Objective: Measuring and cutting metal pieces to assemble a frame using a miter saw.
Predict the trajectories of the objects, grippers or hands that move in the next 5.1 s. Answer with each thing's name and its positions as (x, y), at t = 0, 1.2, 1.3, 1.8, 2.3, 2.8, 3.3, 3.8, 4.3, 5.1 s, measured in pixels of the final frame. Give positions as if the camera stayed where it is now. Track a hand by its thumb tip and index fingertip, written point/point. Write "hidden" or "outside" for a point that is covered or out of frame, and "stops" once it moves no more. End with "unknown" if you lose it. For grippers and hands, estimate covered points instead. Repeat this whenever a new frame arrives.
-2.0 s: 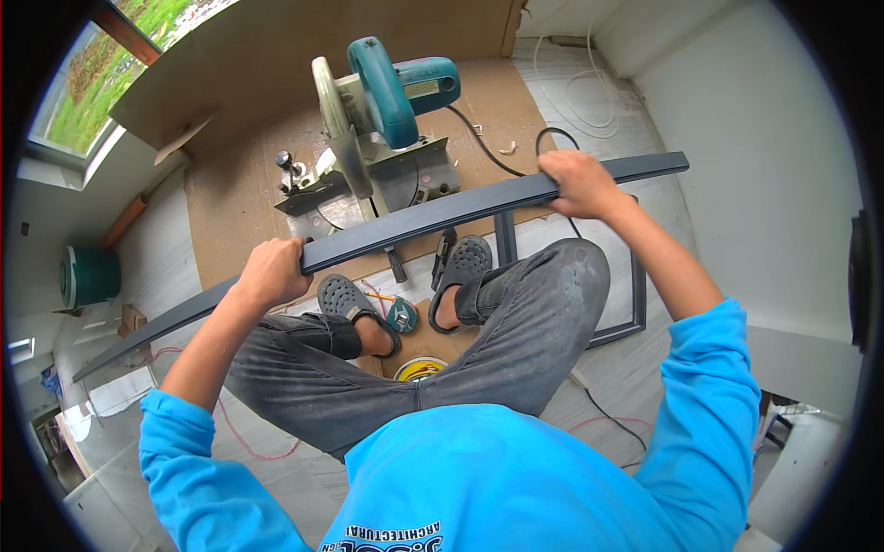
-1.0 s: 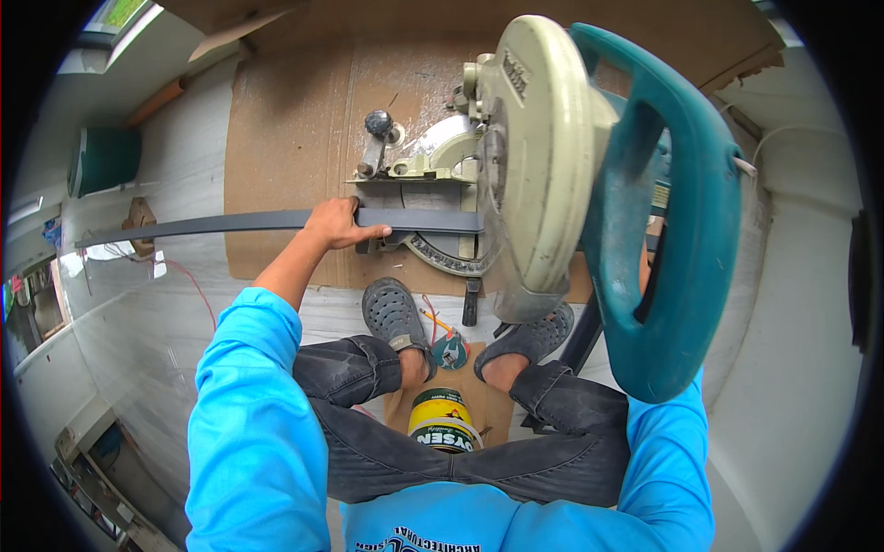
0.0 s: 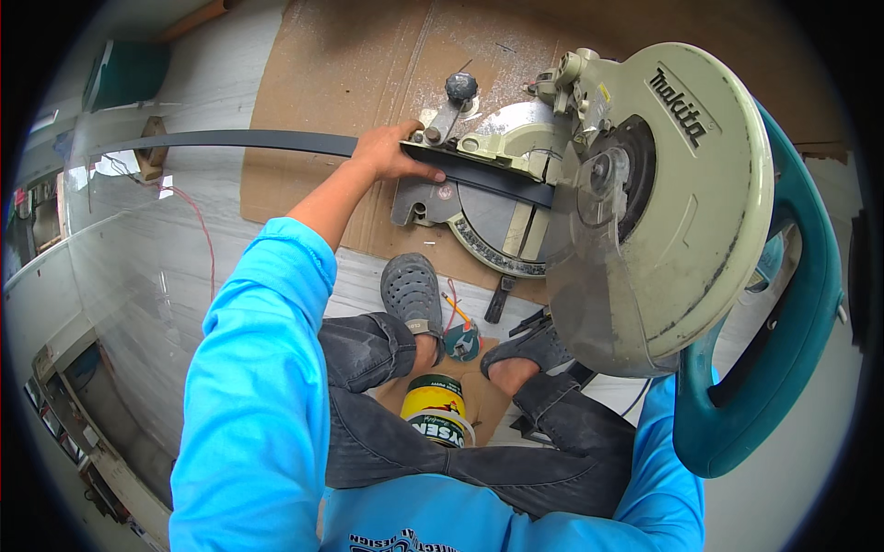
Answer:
long dark gray metal profile: (352, 146) (377, 133) (370, 135) (377, 133) (379, 129) (376, 130) (380, 129) (380, 129) (378, 130) (424, 118)
teal and beige miter saw: (663, 214) (666, 217) (654, 213) (606, 222) (598, 222) (616, 231) (601, 224) (598, 223) (595, 219) (597, 212)
left hand: (437, 181)/(418, 127) (450, 174)/(430, 127) (438, 173)/(418, 129) (447, 174)/(426, 125) (450, 173)/(427, 120) (446, 174)/(427, 122) (449, 174)/(429, 121) (450, 173)/(429, 121) (445, 173)/(426, 122) (429, 140)/(434, 123)
right hand: (626, 246)/(634, 227) (816, 274)/(796, 225) (781, 284)/(782, 241) (618, 346)/(638, 325) (615, 343)/(643, 322) (726, 365)/(693, 320) (623, 338)/(639, 326) (613, 335)/(632, 322) (622, 336)/(645, 318) (580, 321)/(613, 311)

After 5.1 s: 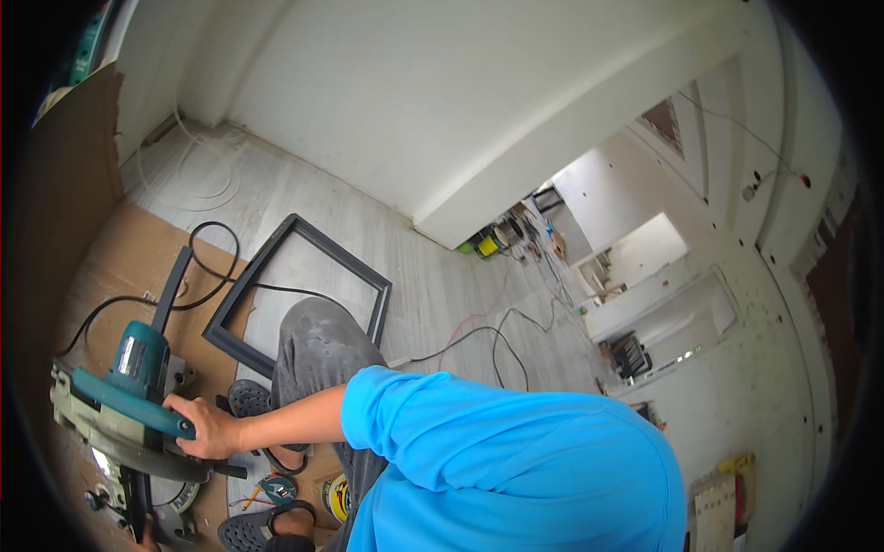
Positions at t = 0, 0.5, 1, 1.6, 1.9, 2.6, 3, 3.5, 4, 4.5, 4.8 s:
short dark gray metal profile: hidden hidden (175, 296) (152, 338) (165, 338) (340, 236) (268, 287) (204, 268) (216, 310) (257, 282) (321, 216)
short dark gray metal channel: hidden hidden hidden hidden hidden hidden hidden (206, 285) (207, 332) stops
flat metal file with dark handle: hidden hidden hidden hidden hidden hidden hidden hidden hidden (403, 489) (365, 499)
teal and beige miter saw: (127, 421) (129, 416) (111, 390) (91, 399) stops
right hand: (182, 441)/(170, 415) (186, 447)/(174, 423) (129, 402)/(122, 370) (144, 396)/(154, 403) (146, 364)/(150, 370) (242, 253)/(246, 258) (191, 296)/(196, 299) (191, 262)/(190, 273) (228, 349)/(228, 339) (392, 477)/(395, 478) (364, 493)/(365, 494)

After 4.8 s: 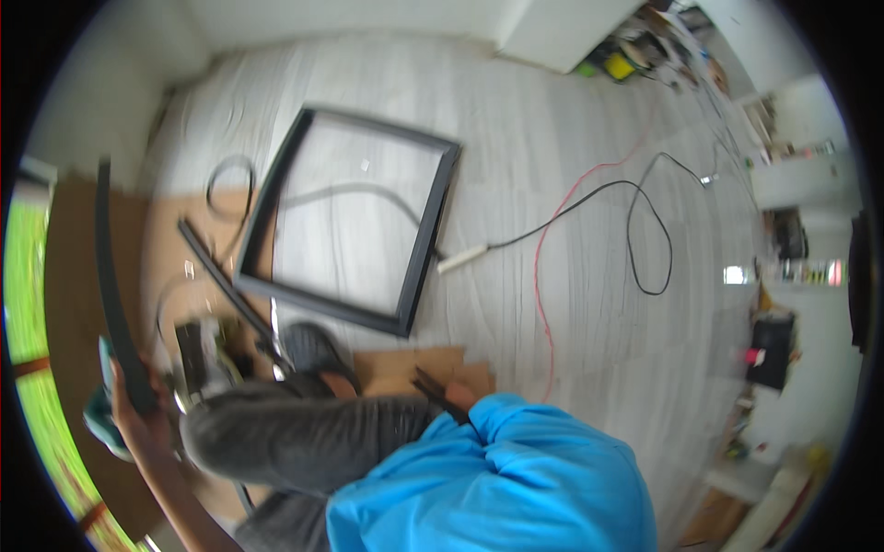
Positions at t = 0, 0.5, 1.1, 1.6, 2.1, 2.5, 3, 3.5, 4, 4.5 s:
short dark gray metal profile: (109, 290) (147, 305) hidden hidden (36, 340) (46, 362) (59, 376) (54, 428) (96, 381) (117, 354)
flat metal file with dark handle: (445, 397) (450, 315) (228, 322) (157, 322) (206, 268) (211, 308) (221, 322) (355, 272) (49, 396) hidden
left hand: (114, 367)/(128, 349) (189, 324)/(185, 298) (92, 314)/(121, 273) (53, 321)/(81, 272) (77, 309)/(103, 267) (90, 326)/(111, 284) (101, 342)/(123, 298) (58, 382)/(69, 340) (126, 350)/(147, 337) (160, 345)/(177, 325)
right hand: (444, 392)/(448, 391) (444, 309)/(439, 307) (271, 362)/(237, 315) (204, 340)/(152, 321) (242, 293)/(207, 265) (192, 329)/(209, 325) (205, 332)/(215, 339) (335, 279)/(341, 280) unknown

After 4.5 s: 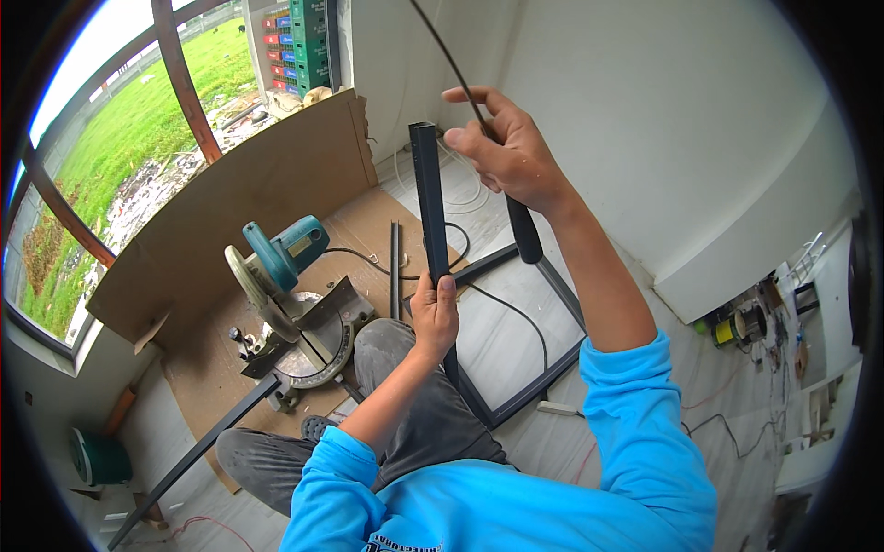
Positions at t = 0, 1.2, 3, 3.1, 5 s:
short dark gray metal profile: (437, 248) (431, 297) (233, 301) (240, 305) (146, 270)
dark gray rectangular metal frame: (511, 335) (511, 335) (511, 335) (511, 335) (350, 317)
flat metal file with dark handle: (488, 131) (458, 163) (518, 473) (513, 483) hidden
left hand: (445, 278)/(451, 281) (392, 215)/(422, 237) (228, 227)/(235, 242) (238, 236)/(242, 252) (157, 360)/(157, 352)
right hand: (454, 141)/(450, 114) (445, 166)/(435, 123) (511, 458)/(516, 464) (508, 474)/(513, 480) (527, 383)/(518, 366)

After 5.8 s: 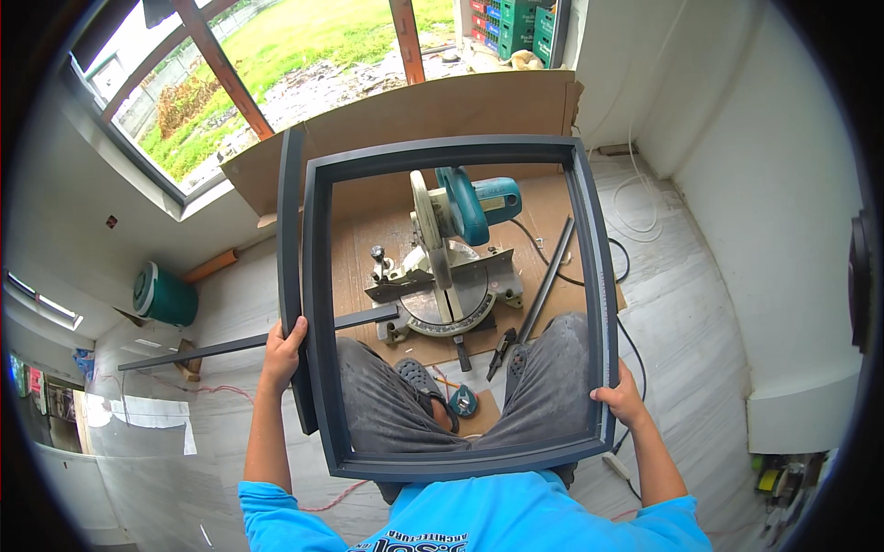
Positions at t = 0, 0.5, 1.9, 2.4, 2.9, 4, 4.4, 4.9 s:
short dark gray metal profile: (290, 276) (316, 304) (314, 319) (306, 324) (309, 299) (297, 290) (323, 301) (317, 298)
short dark gray metal channel: (547, 280) (547, 280) (547, 280) (547, 280) (547, 280) (547, 280) (540, 275) (574, 277)
dark gray rectangular metal frame: (459, 306) (454, 297) (450, 311) (441, 299) (452, 290) (445, 299) (455, 332) (453, 307)
left hand: (301, 315)/(310, 321) (330, 356)/(306, 320) (334, 346)/(309, 298) (337, 352)/(307, 313) (336, 349)/(314, 323) (300, 179)/(299, 138) (320, 299)/(290, 248) (329, 356)/(296, 321)
right hand: (595, 393)/(599, 357) (498, 317)/(498, 272) (326, 253)/(341, 221) (298, 302)/(296, 282) (296, 320)/(312, 306) (559, 311)/(557, 304) (524, 332)/(520, 308) (582, 311)/(579, 303)

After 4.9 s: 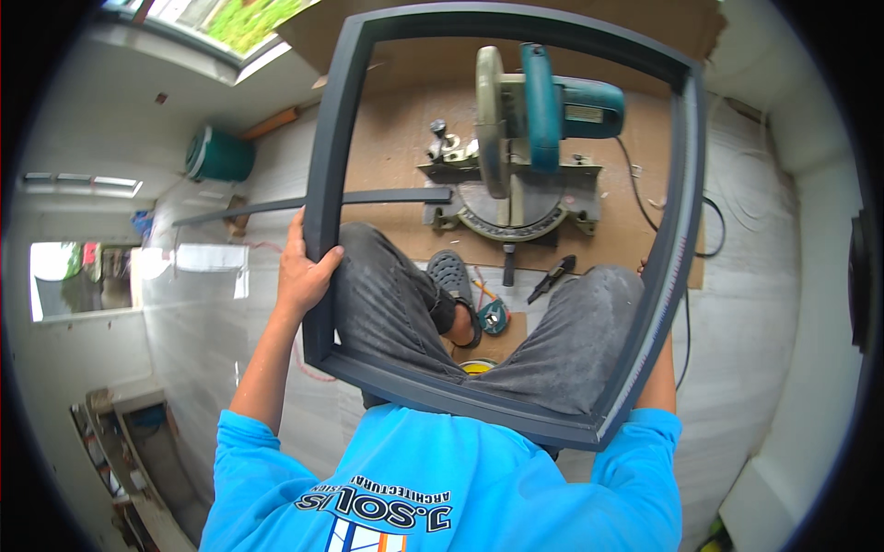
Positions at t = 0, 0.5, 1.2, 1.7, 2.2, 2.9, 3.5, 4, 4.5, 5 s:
short dark gray metal channel: (656, 243) (763, 405) (753, 301) (813, 368) (719, 389) (665, 461) (625, 358) (668, 316) (671, 308) (677, 304)
dark gray rectangular metal frame: (504, 221) (528, 239) (528, 239) (528, 239) (528, 239) (528, 239) (528, 239) (519, 218) (526, 216) (525, 215)
left hand: (339, 247)/(312, 203) (440, 263)/(448, 221) (746, 204)/(732, 187) (639, 152)/(712, 133) (479, 189)/(508, 165) (405, 312)/(422, 287) (398, 36)/(440, 35) (681, 233)/(680, 227) (675, 231)/(675, 225) (680, 232)/(679, 215)
right hand: (652, 276)/(652, 265) (649, 429)/(676, 398) (631, 406)/(689, 371) unknown

